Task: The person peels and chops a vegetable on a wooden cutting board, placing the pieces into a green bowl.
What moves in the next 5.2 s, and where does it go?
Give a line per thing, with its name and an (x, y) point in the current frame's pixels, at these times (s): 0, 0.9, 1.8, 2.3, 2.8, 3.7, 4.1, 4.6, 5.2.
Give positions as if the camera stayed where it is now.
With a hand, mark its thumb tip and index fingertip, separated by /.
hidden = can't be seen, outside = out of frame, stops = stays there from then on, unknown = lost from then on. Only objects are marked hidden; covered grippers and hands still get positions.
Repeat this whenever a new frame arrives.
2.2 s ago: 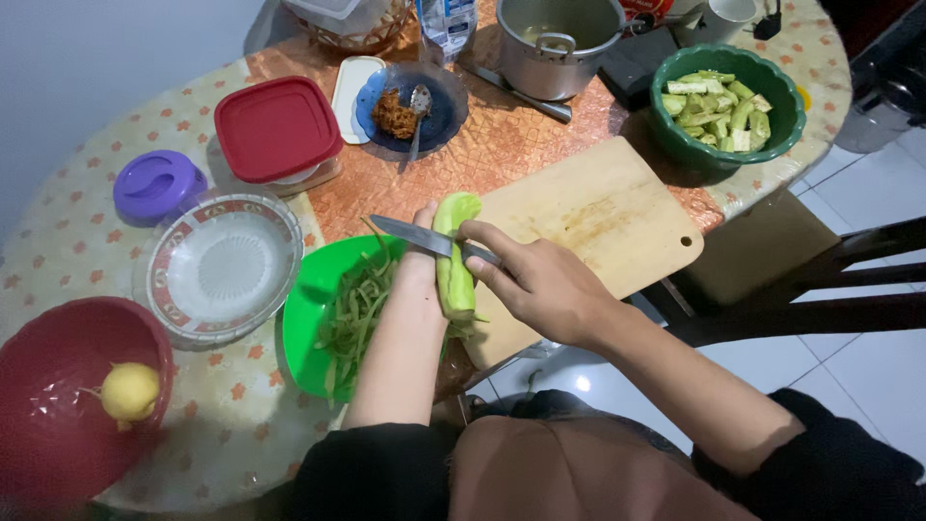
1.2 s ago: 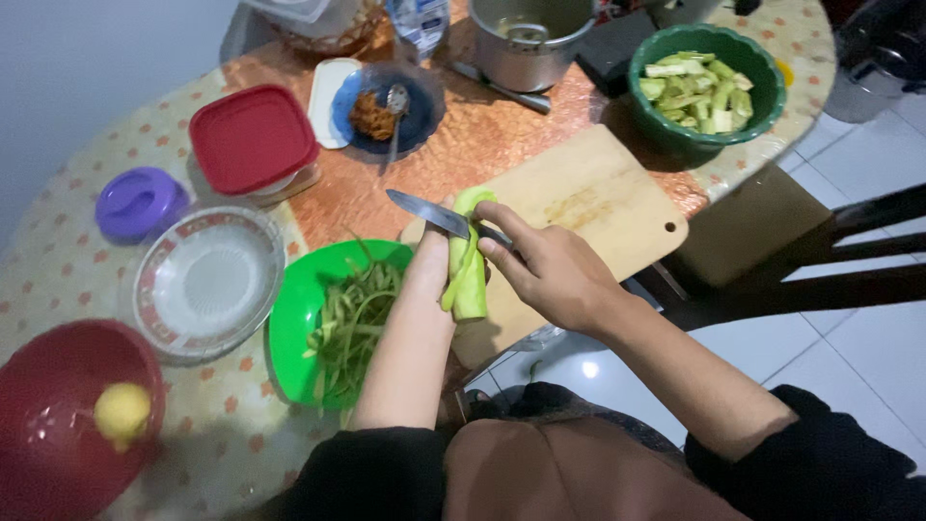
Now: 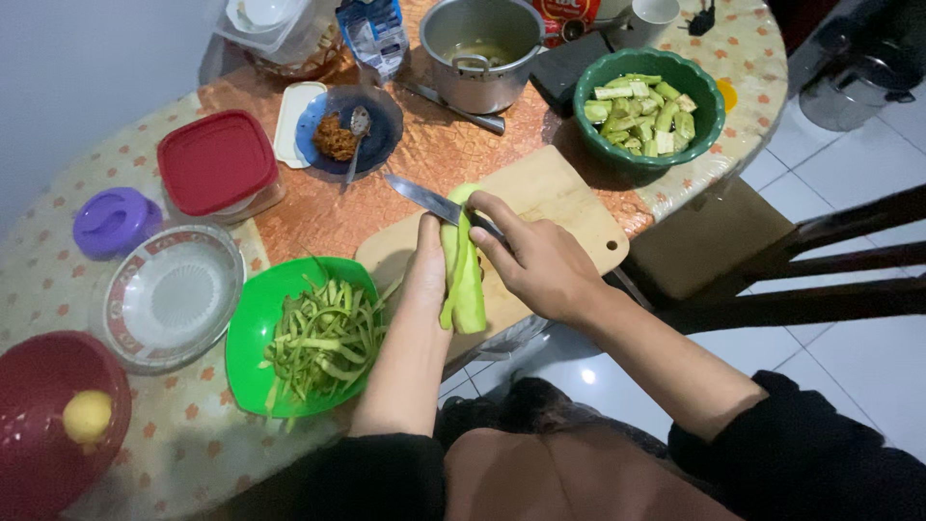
long pale green eggplant: (463, 260) (452, 254) (441, 251) (421, 248) (421, 254) (357, 243) (376, 219) (397, 214) (410, 219)
kitchen knife with dark handle: (451, 213) (441, 207) (409, 188) (392, 192) (390, 167) (427, 208) (370, 287) (392, 261) (389, 263)
left hand: (431, 203)/(465, 217) (415, 203)/(452, 212) (400, 212)/(438, 209) (387, 218)/(428, 203) (383, 232)/(420, 222) (308, 214)/(347, 204) (341, 175)/(381, 180) (369, 172)/(404, 180) (390, 175)/(420, 189)
right hand: (476, 236)/(470, 201) (469, 233)/(457, 188) (429, 215)/(429, 181) (415, 220)/(414, 178) (416, 195)/(425, 178) (435, 226)/(440, 195) (395, 303)/(381, 252) (417, 286)/(403, 235) (416, 285)/(408, 248)

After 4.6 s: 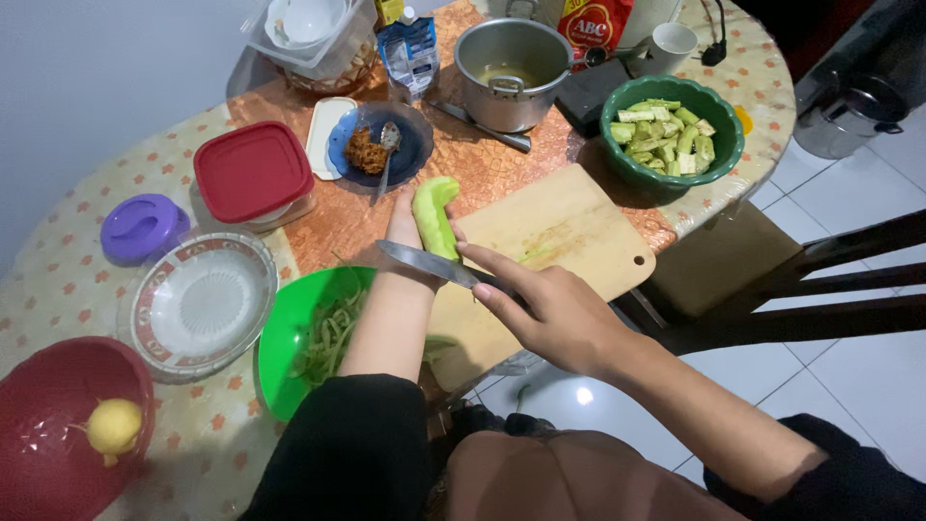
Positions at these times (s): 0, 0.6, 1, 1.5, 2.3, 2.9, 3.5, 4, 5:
long pale green eggplant: (434, 227) (446, 232) (438, 235) (444, 240) (433, 241) (450, 254) (456, 264) (466, 268) (452, 270)
kitchen knife with dark handle: (453, 271) (450, 273) (444, 272) (433, 268) (436, 266) (437, 257) (441, 259) (448, 248) (446, 243)
left hand: (409, 186)/(442, 194) (428, 189)/(456, 203) (419, 189)/(446, 203) (426, 197)/(453, 209) (414, 191)/(445, 200) (428, 198)/(459, 213) (436, 211)/(473, 215) (440, 218)/(474, 232) (424, 219)/(461, 241)
right hand: (479, 295)/(461, 245) (479, 293)/(466, 259) (477, 294)/(463, 260) (463, 289)/(457, 258) (474, 292)/(454, 239) (468, 275)/(460, 242) (470, 278)/(467, 246) (477, 270)/(472, 241) (480, 270)/(469, 228)

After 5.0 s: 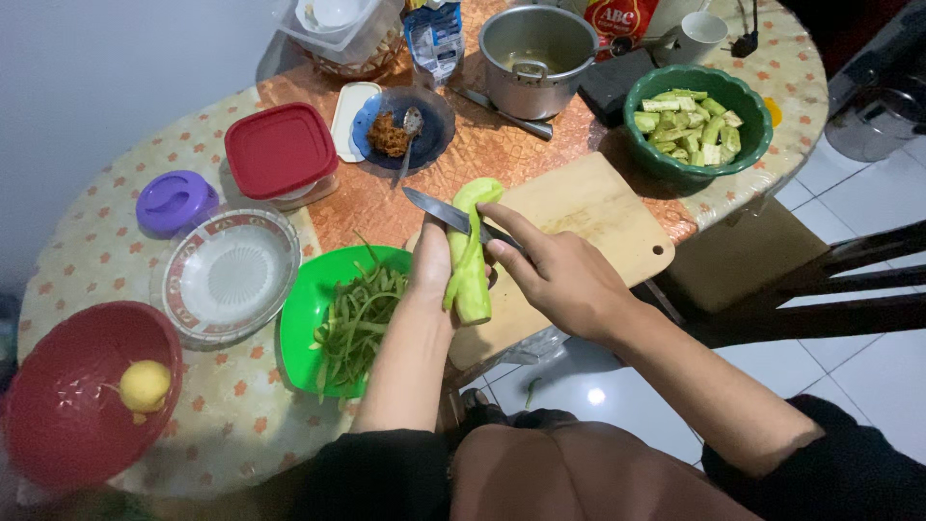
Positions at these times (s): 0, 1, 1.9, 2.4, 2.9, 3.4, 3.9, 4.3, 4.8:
long pale green eggplant: (467, 252) (484, 255) (464, 244) (453, 253) (460, 232) (452, 227) (441, 227) (401, 245) (331, 247)
kitchen knife with dark handle: (463, 223) (474, 202) (488, 204) (498, 183) (472, 226) (480, 228) (476, 233) (479, 244) (347, 278)
left hand: (440, 200)/(477, 224) (454, 207)/(491, 228) (431, 200)/(469, 221) (423, 208)/(462, 238) (422, 213)/(455, 202) (419, 211)/(430, 198) (420, 214)/(411, 206) (367, 226)/(368, 226) (290, 220)/(329, 212)
right hand: (496, 250)/(486, 208) (500, 231)/(494, 199) (504, 227)/(501, 188) (515, 210)/(512, 182) (489, 240)/(470, 221) (499, 235)/(484, 226) (488, 237)/(469, 227) (477, 241)/(478, 231) (377, 293)/(364, 248)

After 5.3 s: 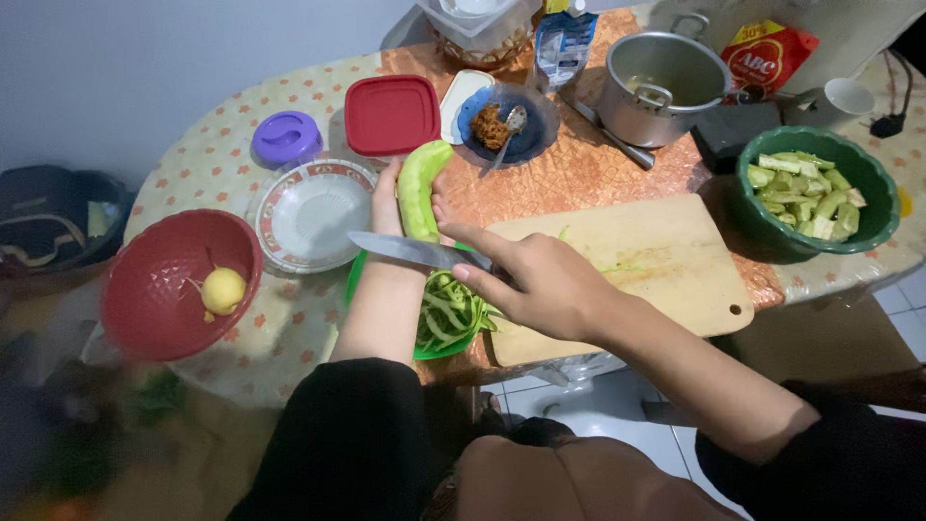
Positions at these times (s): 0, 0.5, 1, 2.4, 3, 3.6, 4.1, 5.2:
long pale green eggplant: (417, 204) (430, 201) (428, 200) (444, 219) (447, 220) (451, 222) (455, 221) (463, 235)
kitchen knife with dark handle: (435, 256) (444, 249) (442, 252) (435, 241) (440, 236) (442, 228) (450, 217) (465, 215)
left hand: (393, 156)/(431, 165) (413, 159)/(451, 163) (403, 162)/(436, 165) (425, 181)/(456, 193) (428, 183)/(464, 194) (428, 186)/(463, 200) (435, 182)/(470, 194) (440, 202)/(472, 215)
right hand: (460, 275)/(443, 226) (475, 272)/(455, 226) (472, 276)/(451, 218) (465, 264)/(455, 225) (472, 258)/(461, 221) (474, 251)/(462, 211) (484, 241)/(470, 204) (494, 240)/(482, 200)

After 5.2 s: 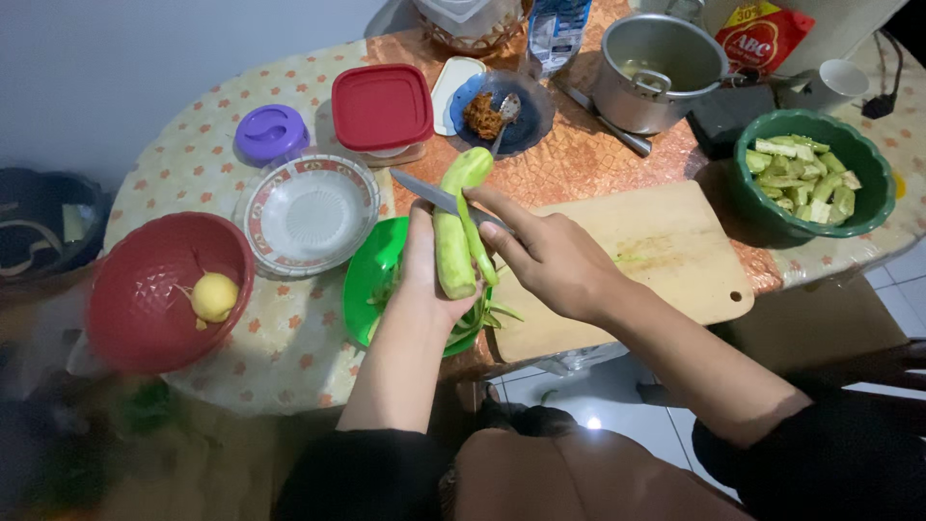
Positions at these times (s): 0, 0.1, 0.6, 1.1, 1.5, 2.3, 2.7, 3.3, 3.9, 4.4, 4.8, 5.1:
long pale green eggplant: (453, 224) (453, 225) (459, 228) (453, 242) (453, 246) (466, 243) (456, 246) (432, 244) (423, 254) (422, 263) (399, 268) (401, 268)
kitchen knife with dark handle: (454, 204) (455, 205) (457, 198) (445, 196) (443, 207) (452, 191) (444, 190) (404, 183) (403, 177) (406, 165) (393, 185) (389, 177)
left hand: (428, 191)/(462, 204) (429, 187)/(463, 205) (434, 191)/(471, 221) (424, 185)/(467, 211) (424, 185)/(462, 203) (432, 181)/(469, 197) (414, 190)/(451, 198) (384, 193)/(428, 198) (377, 200)/(421, 193) (382, 199)/(424, 197) (366, 206)/(409, 219) (367, 201)/(412, 218)
right hand: (485, 229)/(472, 188) (487, 231)/(473, 188) (488, 224)/(480, 182) (479, 225)/(468, 187) (479, 234)/(466, 191) (486, 225)/(472, 178) (476, 220)/(460, 170) (440, 213)/(423, 162) (432, 206)/(426, 167) (432, 190)/(435, 169) (425, 209)/(411, 170) (421, 201)/(411, 173)

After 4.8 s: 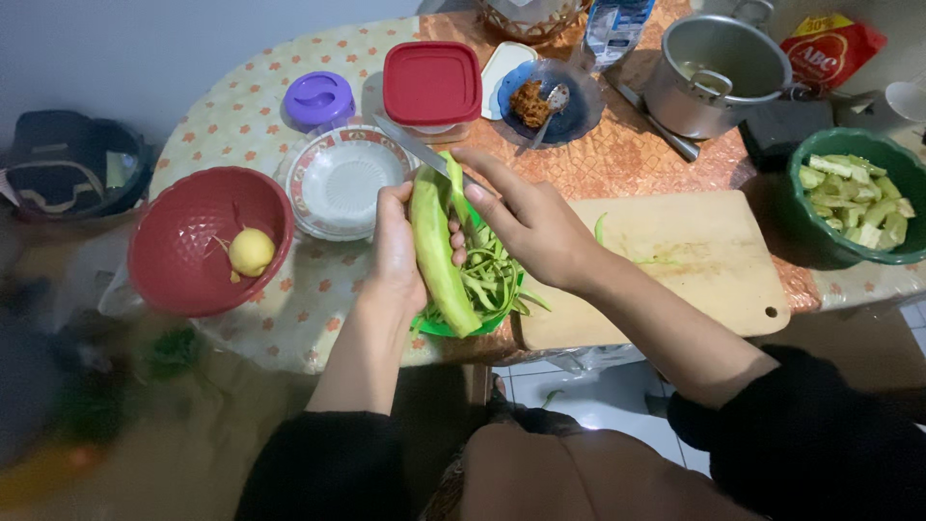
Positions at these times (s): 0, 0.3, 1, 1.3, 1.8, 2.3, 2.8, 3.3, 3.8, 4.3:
long pale green eggplant: (433, 249) (434, 249) (417, 245) (417, 245) (423, 246) (397, 254) (391, 256) (423, 250) (429, 248) (438, 255)
kitchen knife with dark handle: (440, 164) (437, 155) (438, 160) (436, 155) (447, 152) (445, 170) (453, 175) (428, 202) (441, 188) (439, 183)
left hand: (406, 183)/(448, 201) (408, 179)/(451, 200) (394, 174)/(438, 191) (397, 172)/(441, 191) (411, 172)/(452, 184) (380, 190)/(422, 185) (358, 198)/(395, 196) (382, 180)/(430, 199) (391, 179)/(436, 198) (406, 180)/(444, 201)
right hand: (470, 191)/(458, 151) (467, 182)/(457, 154) (469, 194)/(463, 155) (468, 186)/(458, 155) (474, 172)/(460, 178) (456, 189)/(476, 183) (475, 209)/(471, 142) (445, 224)/(438, 168) (459, 210)/(454, 150) (455, 208)/(452, 166)

